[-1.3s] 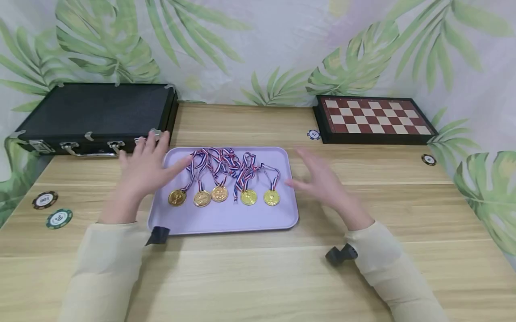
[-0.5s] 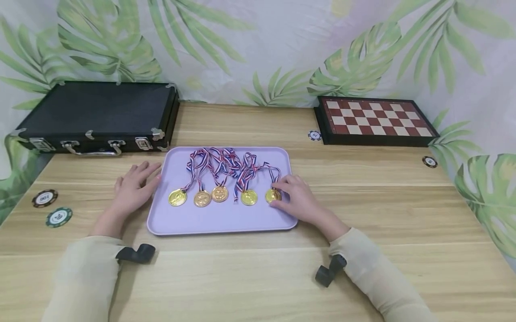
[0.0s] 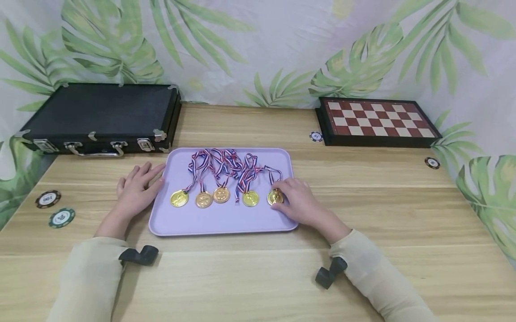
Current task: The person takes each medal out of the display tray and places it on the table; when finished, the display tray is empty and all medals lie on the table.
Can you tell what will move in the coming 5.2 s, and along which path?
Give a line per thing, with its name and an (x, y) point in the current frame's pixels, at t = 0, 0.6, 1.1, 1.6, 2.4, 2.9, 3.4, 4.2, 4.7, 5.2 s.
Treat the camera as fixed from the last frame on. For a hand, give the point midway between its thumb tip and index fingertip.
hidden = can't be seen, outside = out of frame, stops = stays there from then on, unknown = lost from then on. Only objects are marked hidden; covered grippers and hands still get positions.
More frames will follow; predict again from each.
gold medal with striped ribbon: (275, 198) (280, 189) (326, 147) (337, 138) (303, 191) stops
gold medal with striped ribbon: (251, 199) (251, 199) (251, 199) (251, 199) (251, 199) (251, 199) (251, 199) (250, 199) (278, 176) (370, 137)
right hand: (262, 196) (268, 186) (314, 145) (325, 137) (292, 189) (293, 184) (246, 196) (237, 198) (266, 174) (355, 134)

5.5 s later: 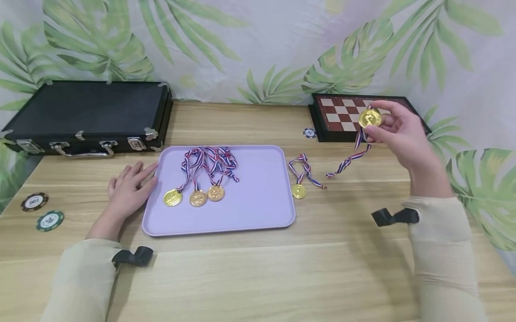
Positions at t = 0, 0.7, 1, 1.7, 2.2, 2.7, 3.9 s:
gold medal with striped ribbon: (369, 119) (318, 181) (322, 182) (319, 193) stops
bronze medal with striped ribbon: (216, 192) (216, 192) (216, 192) (216, 192) (216, 192) (216, 193) (235, 191)
right hand: (355, 118) (306, 179) (308, 181) (305, 191) (274, 166) (206, 192) (226, 188)

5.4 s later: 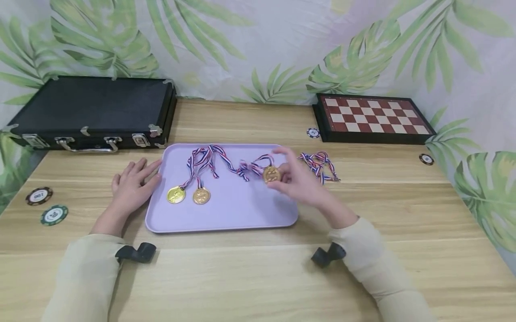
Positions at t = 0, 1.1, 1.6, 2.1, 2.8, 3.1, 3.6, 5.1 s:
bronze medal with striped ribbon: (272, 175) (370, 128) (342, 181) (340, 190) (342, 194) stops
bronze medal with striped ribbon: (202, 196) (202, 196) (202, 196) (202, 196) (202, 196) (202, 196) (201, 196) (228, 195)
right hand: (260, 169) (354, 129) (330, 179) (328, 188) (320, 170) (258, 170) (192, 191) (212, 191)

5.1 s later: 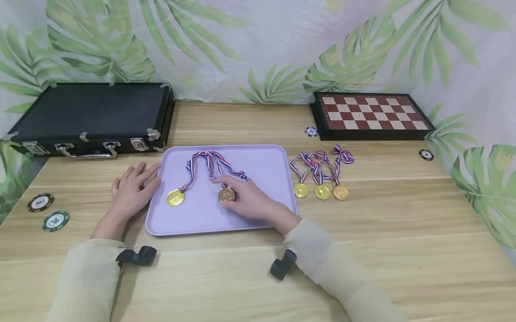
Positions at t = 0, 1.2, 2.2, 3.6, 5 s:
bronze medal with striped ribbon: (227, 196) (419, 122) (366, 166) (358, 193) (358, 193)
right hand: (211, 193) (405, 117) (351, 165) (312, 159) (166, 202)

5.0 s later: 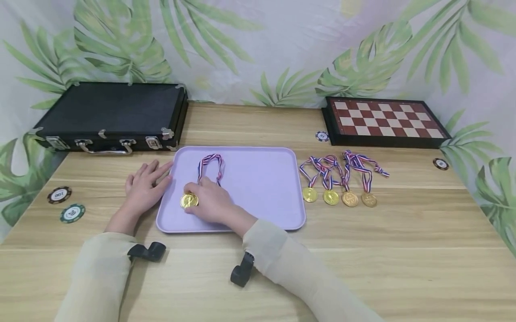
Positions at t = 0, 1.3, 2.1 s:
gold medal with striped ribbon: (189, 200) (418, 152) (398, 156)
right hand: (177, 200) (407, 149) (389, 151)

